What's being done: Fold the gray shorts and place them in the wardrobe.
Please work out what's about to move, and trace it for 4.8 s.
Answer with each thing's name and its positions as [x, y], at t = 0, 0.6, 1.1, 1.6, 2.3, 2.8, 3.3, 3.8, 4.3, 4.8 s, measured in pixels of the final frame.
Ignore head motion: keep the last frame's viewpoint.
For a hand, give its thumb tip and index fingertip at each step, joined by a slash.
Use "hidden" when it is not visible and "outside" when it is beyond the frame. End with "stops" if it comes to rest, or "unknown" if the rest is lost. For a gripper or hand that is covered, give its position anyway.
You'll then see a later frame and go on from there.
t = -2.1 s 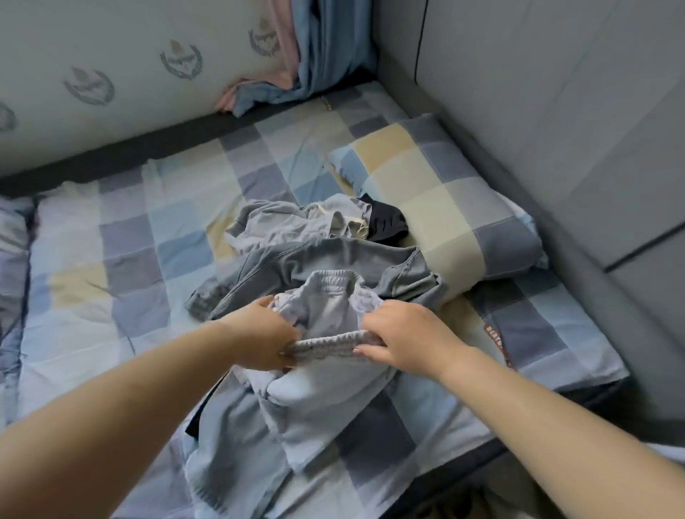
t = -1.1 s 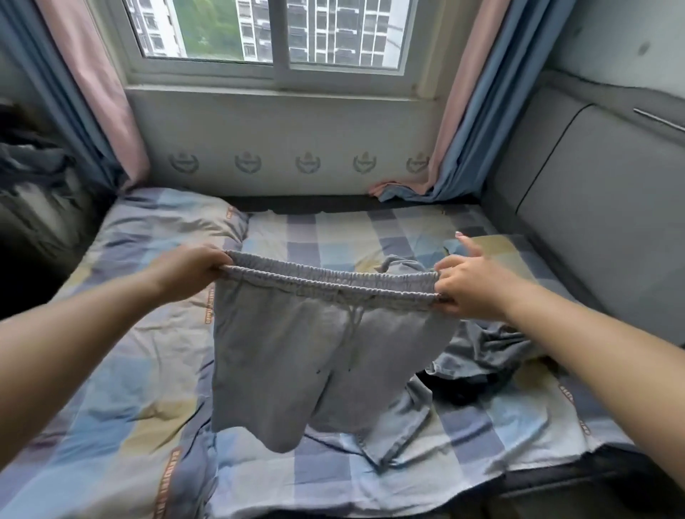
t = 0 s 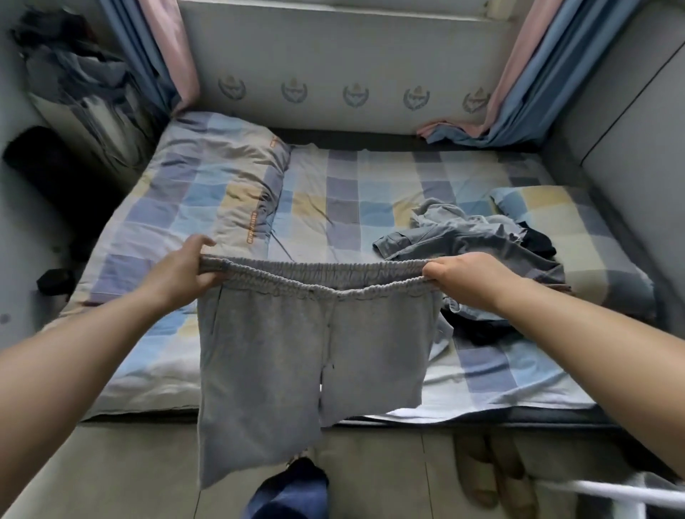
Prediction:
light gray drawstring shorts: [319, 353] [327, 321] [330, 321] [340, 315] [345, 322] [363, 328] stops
left hand: [224, 276]/[210, 251] [276, 256]/[270, 256] [279, 281]/[274, 276] [272, 330]/[272, 314] [341, 338]/[338, 315] [400, 346]/[399, 325] [337, 380]/[334, 370] [342, 388]/[337, 395] [340, 397]/[339, 399] [331, 403]/[325, 395]
right hand: [438, 274]/[431, 273] [384, 252]/[386, 253] [346, 272]/[347, 263] [264, 295]/[266, 284] [331, 284]/[330, 267] [381, 295]/[387, 277] [395, 368]/[402, 363] [386, 364]/[400, 367] [392, 366]/[392, 382] [413, 387]/[413, 390]

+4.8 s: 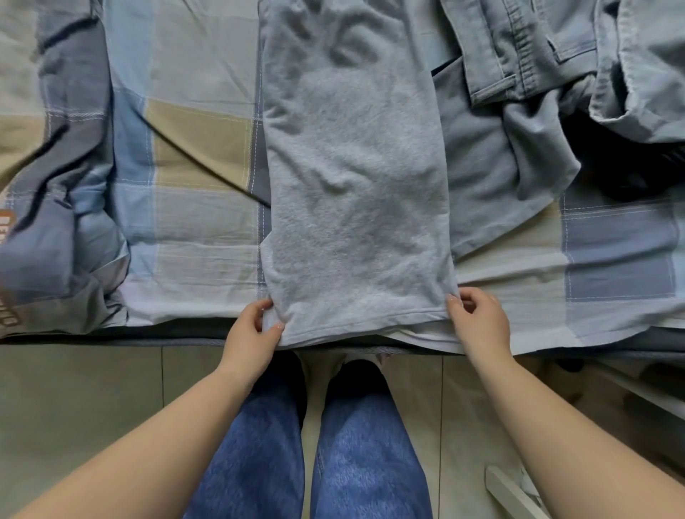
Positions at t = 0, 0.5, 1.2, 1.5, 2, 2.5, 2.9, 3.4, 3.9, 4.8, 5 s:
light gray drawstring shorts: [355, 166] [353, 170] [351, 150] [345, 105] [340, 70] [338, 76] [283, 120] [270, 221] [266, 216] [266, 213] [271, 209]
left hand: [283, 322]/[275, 303] [276, 322]/[284, 330] [240, 233]/[241, 226] [225, 43]/[223, 38] outside [278, 147]/[280, 145] [184, 181]/[197, 181] [180, 292]/[173, 293] [276, 183]/[281, 136] [197, 197]/[201, 206] [229, 196]/[220, 196]
right hand: [450, 294]/[448, 296] [438, 294]/[441, 313] [471, 197]/[471, 189] [472, 39]/[477, 31] outside [409, 107]/[420, 105] [339, 171]/[349, 171] [340, 264]/[352, 251] [281, 197]/[278, 153] [315, 198]/[320, 193] [312, 199]/[320, 188]

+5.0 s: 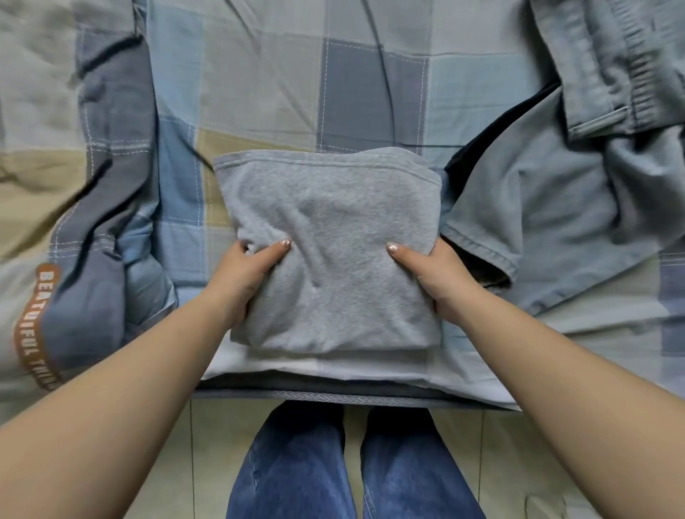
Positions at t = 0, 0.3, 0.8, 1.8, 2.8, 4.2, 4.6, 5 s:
light gray drawstring shorts: [334, 251] [377, 278] hidden hidden hidden outside outside outside
left hand: [290, 239]/[277, 235] [304, 255]/[286, 230] unknown
right hand: [386, 244]/[391, 230] [461, 258]/[460, 242] unknown

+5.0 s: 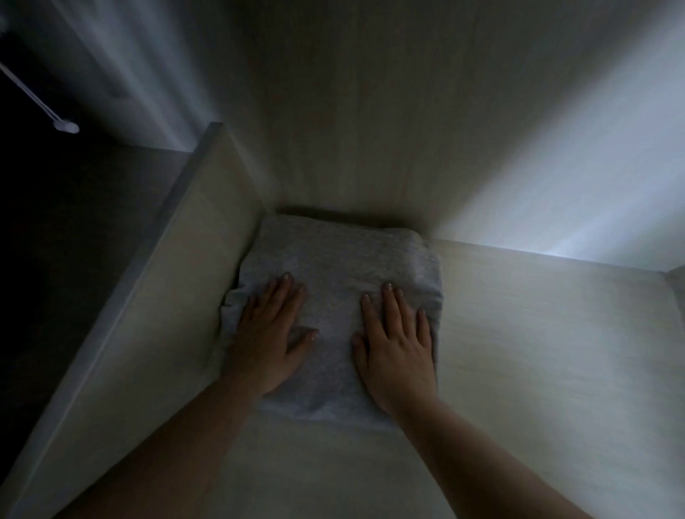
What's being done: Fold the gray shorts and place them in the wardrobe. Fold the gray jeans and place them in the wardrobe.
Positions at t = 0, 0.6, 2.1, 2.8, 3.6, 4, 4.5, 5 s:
light gray drawstring shorts: [334, 319] [322, 292] hidden hidden hidden hidden hidden hidden
left hand: [317, 331]/[299, 286] [308, 305]/[294, 263] unknown
right hand: [356, 333]/[368, 290] [343, 310]/[357, 267] unknown

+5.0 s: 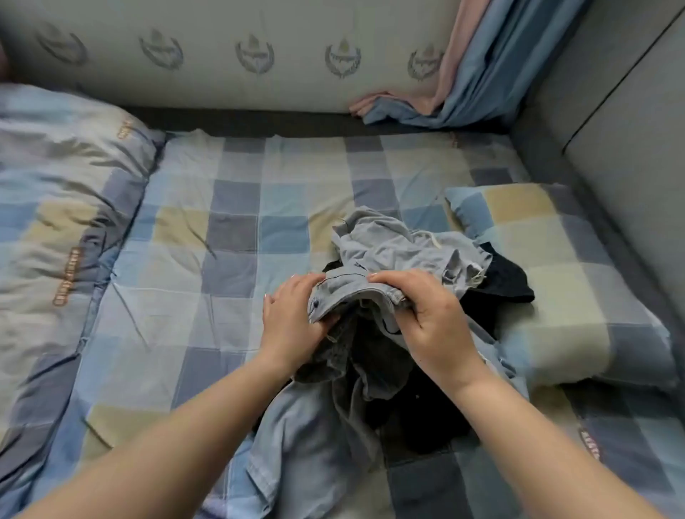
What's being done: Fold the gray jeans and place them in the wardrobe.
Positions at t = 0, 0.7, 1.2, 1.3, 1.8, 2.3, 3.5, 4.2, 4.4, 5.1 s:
gray denim jeans: [348, 358] [509, 266] outside hidden hidden hidden outside [19, 481] [19, 478] [41, 482]
left hand: [333, 310]/[323, 274] [153, 186]/[166, 174] unknown

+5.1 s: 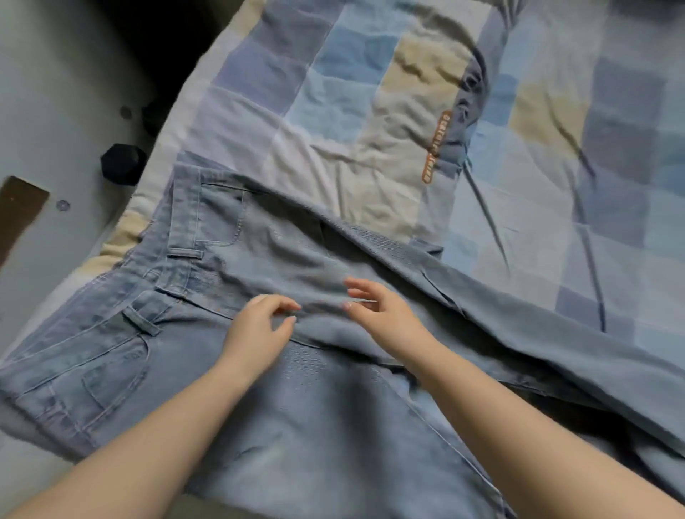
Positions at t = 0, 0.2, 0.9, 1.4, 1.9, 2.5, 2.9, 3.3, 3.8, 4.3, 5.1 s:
gray denim jeans: [342, 364] [342, 364] [507, 350] [611, 420] outside [666, 384] [674, 413] outside outside outside outside
left hand: [288, 320]/[298, 311] [438, 361]/[447, 352] outside outside outside outside outside/[674, 429] outside outside outside outside
right hand: [339, 303]/[339, 282] [497, 357]/[490, 332] outside outside outside outside outside outside outside outside outside

